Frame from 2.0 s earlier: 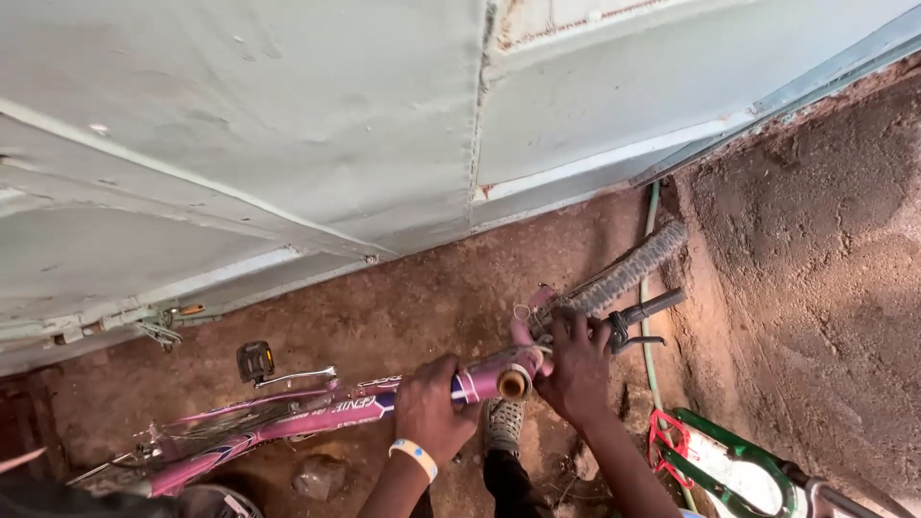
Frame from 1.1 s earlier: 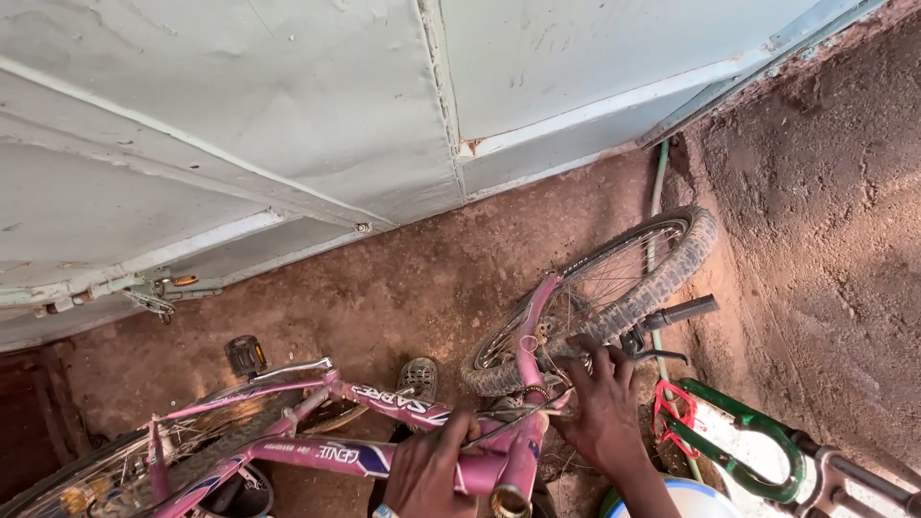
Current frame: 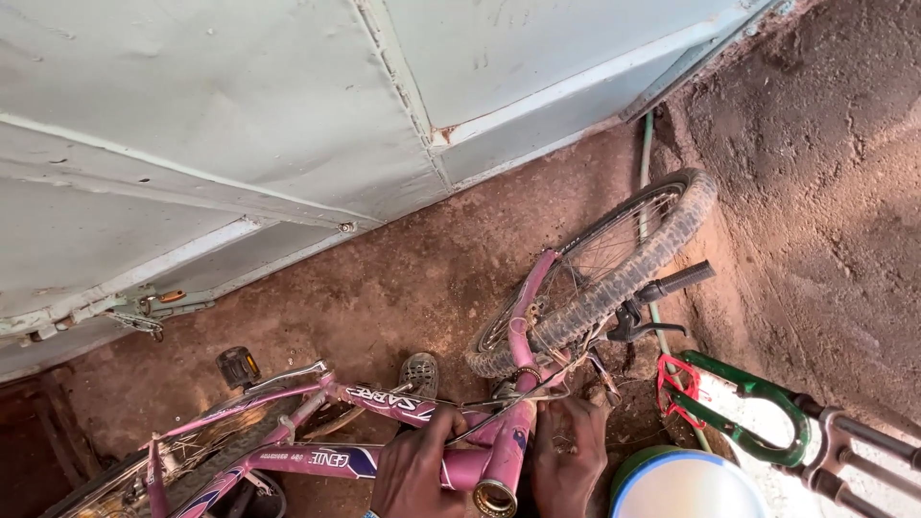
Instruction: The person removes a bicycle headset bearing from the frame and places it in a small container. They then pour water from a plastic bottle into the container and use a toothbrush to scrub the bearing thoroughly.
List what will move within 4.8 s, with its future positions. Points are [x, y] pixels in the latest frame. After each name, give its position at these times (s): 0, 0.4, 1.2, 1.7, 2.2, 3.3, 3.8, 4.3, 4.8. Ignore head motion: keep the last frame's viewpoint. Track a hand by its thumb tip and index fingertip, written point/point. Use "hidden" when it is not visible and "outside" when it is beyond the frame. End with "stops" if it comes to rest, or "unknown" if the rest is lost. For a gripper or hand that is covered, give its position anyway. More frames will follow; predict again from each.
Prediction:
pink bicycle frame with rear wheel: [317, 453] [319, 450] [308, 450] [317, 448] [313, 452] [298, 435] [299, 443] [317, 442] [340, 425]
black handlebar with brake levers: [593, 342] [588, 338] [576, 345] [583, 341] [582, 343] [570, 343] [535, 355] [508, 320] [541, 322]
left hand: [473, 477]/[460, 433] [473, 467]/[455, 428] [469, 465]/[452, 429] [460, 467]/[453, 421] [454, 473]/[457, 415] [432, 447]/[432, 451] [424, 474]/[431, 456] [493, 442]/[494, 404] [505, 416]/[510, 363]
right hand: [545, 409]/[555, 395] [531, 409]/[546, 375] [517, 429]/[520, 401] [520, 392]/[549, 359] [545, 422]/[535, 355] [506, 395]/[516, 365] [473, 371]/[479, 343] [528, 405]/[480, 399] [555, 373]/[557, 355]

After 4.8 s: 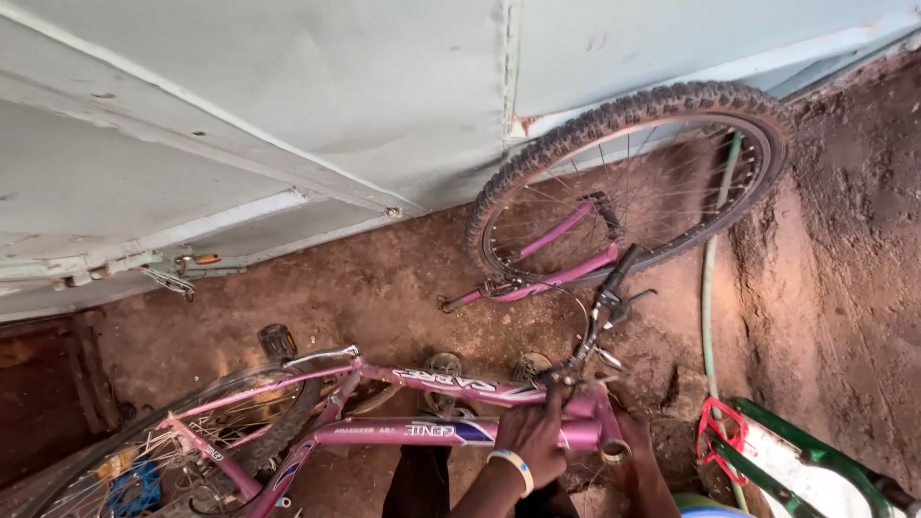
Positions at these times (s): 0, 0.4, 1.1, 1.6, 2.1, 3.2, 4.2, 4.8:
pink bicycle frame with rear wheel: [367, 429] [377, 398] [365, 367] [355, 365] [325, 363] [334, 341] [323, 385] [333, 393]
front wheel with pink fork: [612, 204] [612, 204] [612, 204] [612, 204] [612, 204] [612, 204] [615, 238] [615, 256]
black handlebar with brake levers: [587, 342] [535, 307] stops
left hand: [548, 447]/[561, 390] [547, 390]/[560, 351] [515, 355]/[517, 327] [500, 361]/[498, 321] [329, 431]/[296, 396] [401, 379]/[361, 351] [367, 454]/[358, 459] [362, 454]/[345, 472]
right hand: [600, 402]/[603, 382] [622, 376]/[598, 365] [579, 330]/[578, 311] [580, 327]/[576, 318] [573, 308]/[580, 300] [456, 247]/[442, 235] [533, 261]/[544, 257] [726, 308]/[708, 269]

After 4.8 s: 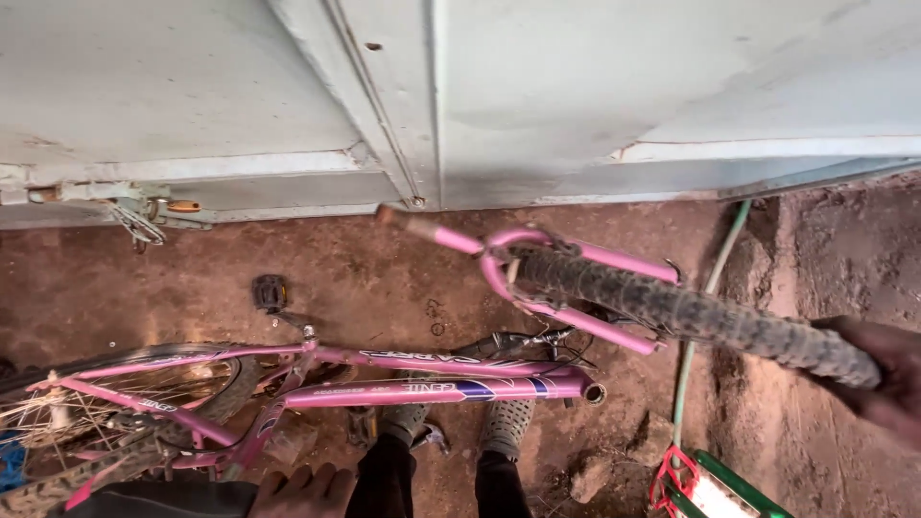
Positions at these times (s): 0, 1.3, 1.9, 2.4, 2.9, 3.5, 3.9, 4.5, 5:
pink bicycle frame with rear wheel: [331, 396] [319, 386] [314, 387] [310, 389] [321, 406] [334, 392] [336, 390] [324, 392] [321, 390]
front wheel with pink fork: [655, 299] [653, 234] [619, 243] [664, 243] [734, 299] [696, 260] [698, 226] [689, 223] [657, 221]
left hand: [359, 475]/[334, 495] [356, 504]/[343, 469] unknown
right hand: [805, 380]/[788, 337] [569, 324]/[561, 304] [488, 292]/[491, 280] [461, 268]/[471, 282] [649, 297]/[662, 344] [906, 173]/outside [871, 74]/[898, 80] [812, 124]/[854, 125] [614, 296]/[675, 262]

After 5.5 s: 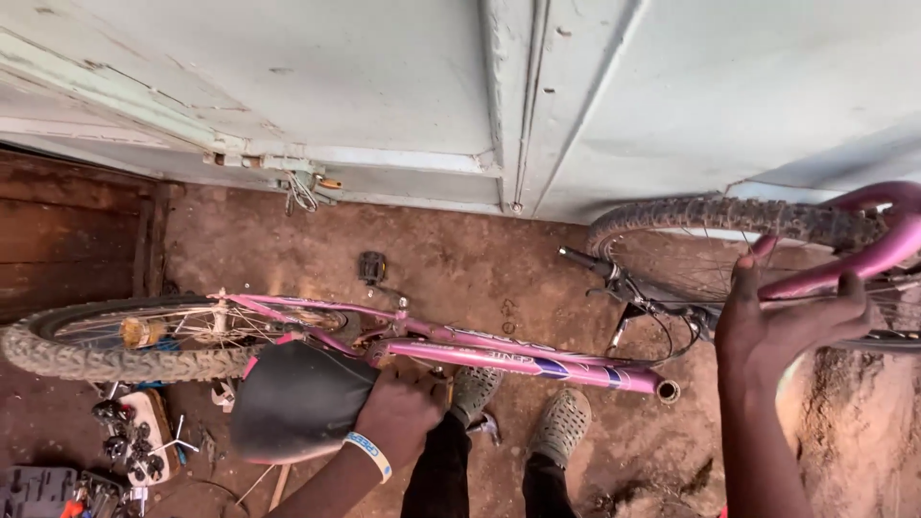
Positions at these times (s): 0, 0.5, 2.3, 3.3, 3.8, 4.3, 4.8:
headset bearing rings: [508, 317] [508, 317] hidden [617, 390] [624, 408] [612, 511] outside
left hand: [412, 423]/[433, 390] [400, 448]/[437, 388] [507, 313]/[512, 314] [608, 401]/[604, 389] [613, 417]/[615, 401] [579, 500]/[594, 481] outside
right hand: [745, 274]/[839, 270] [636, 350]/[692, 344] [533, 348]/[539, 350] [651, 396]/[652, 393] [668, 437]/[667, 438] outside/[602, 516] outside

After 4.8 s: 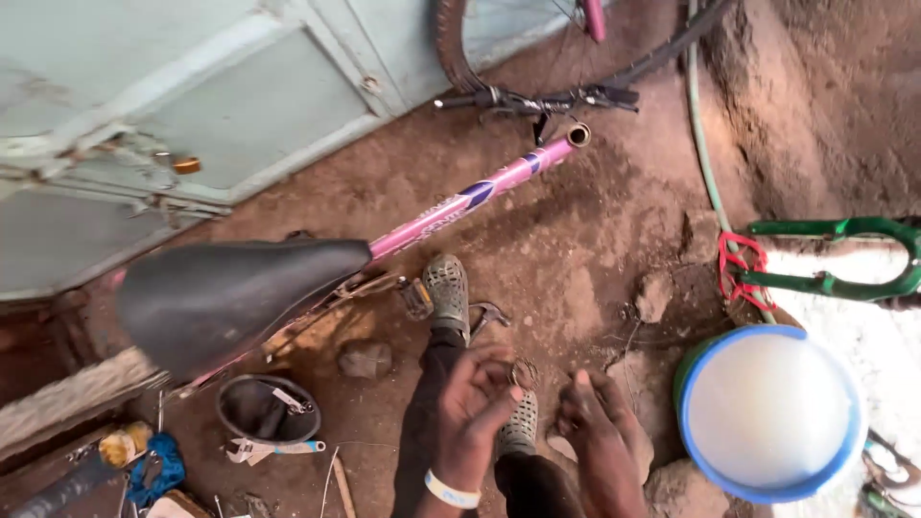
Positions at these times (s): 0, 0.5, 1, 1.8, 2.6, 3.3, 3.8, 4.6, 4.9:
headset bearing rings: [521, 376] [416, 512] outside outside [341, 491] outside outside [349, 487] [361, 468]
left hand: [519, 382]/[507, 346] outside/[405, 506] outside outside [339, 494]/[336, 483] outside outside outside [79, 508]/[61, 505]
right hand: [577, 367]/[563, 363] [430, 500]/[430, 482] outside outside/[379, 513] outside outside outside outside [350, 452]/[354, 462]

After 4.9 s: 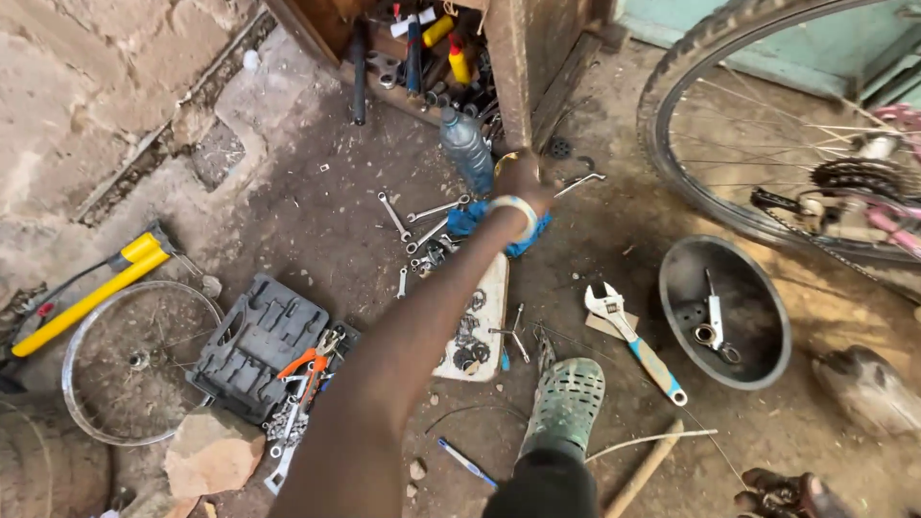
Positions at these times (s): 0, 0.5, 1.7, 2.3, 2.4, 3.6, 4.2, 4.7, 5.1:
headset bearing rings: [777, 498] [702, 443] outside outside outside hidden outside stops
plastic water bottle: [466, 150] [466, 150] [859, 493] [856, 447] [865, 447] [861, 444] [860, 443] [848, 471] [875, 502]
small clear plastic container: [868, 388] [868, 388] [868, 388] [868, 388] [868, 388] [898, 456] outside stops
left hand: [563, 183]/[542, 162] [456, 145]/[454, 135] outside/[877, 476] [877, 488]/[875, 442] [881, 490]/[879, 440] [871, 477]/[891, 434] [856, 477]/[888, 422] [851, 499]/[859, 434] outside/[855, 474]
right hand: [809, 471]/[748, 474] [708, 435]/[700, 445] [897, 489]/[883, 495] outside/[883, 450] outside/[885, 451] [829, 466]/[837, 458] [905, 466]/outside outside/[919, 495] outside

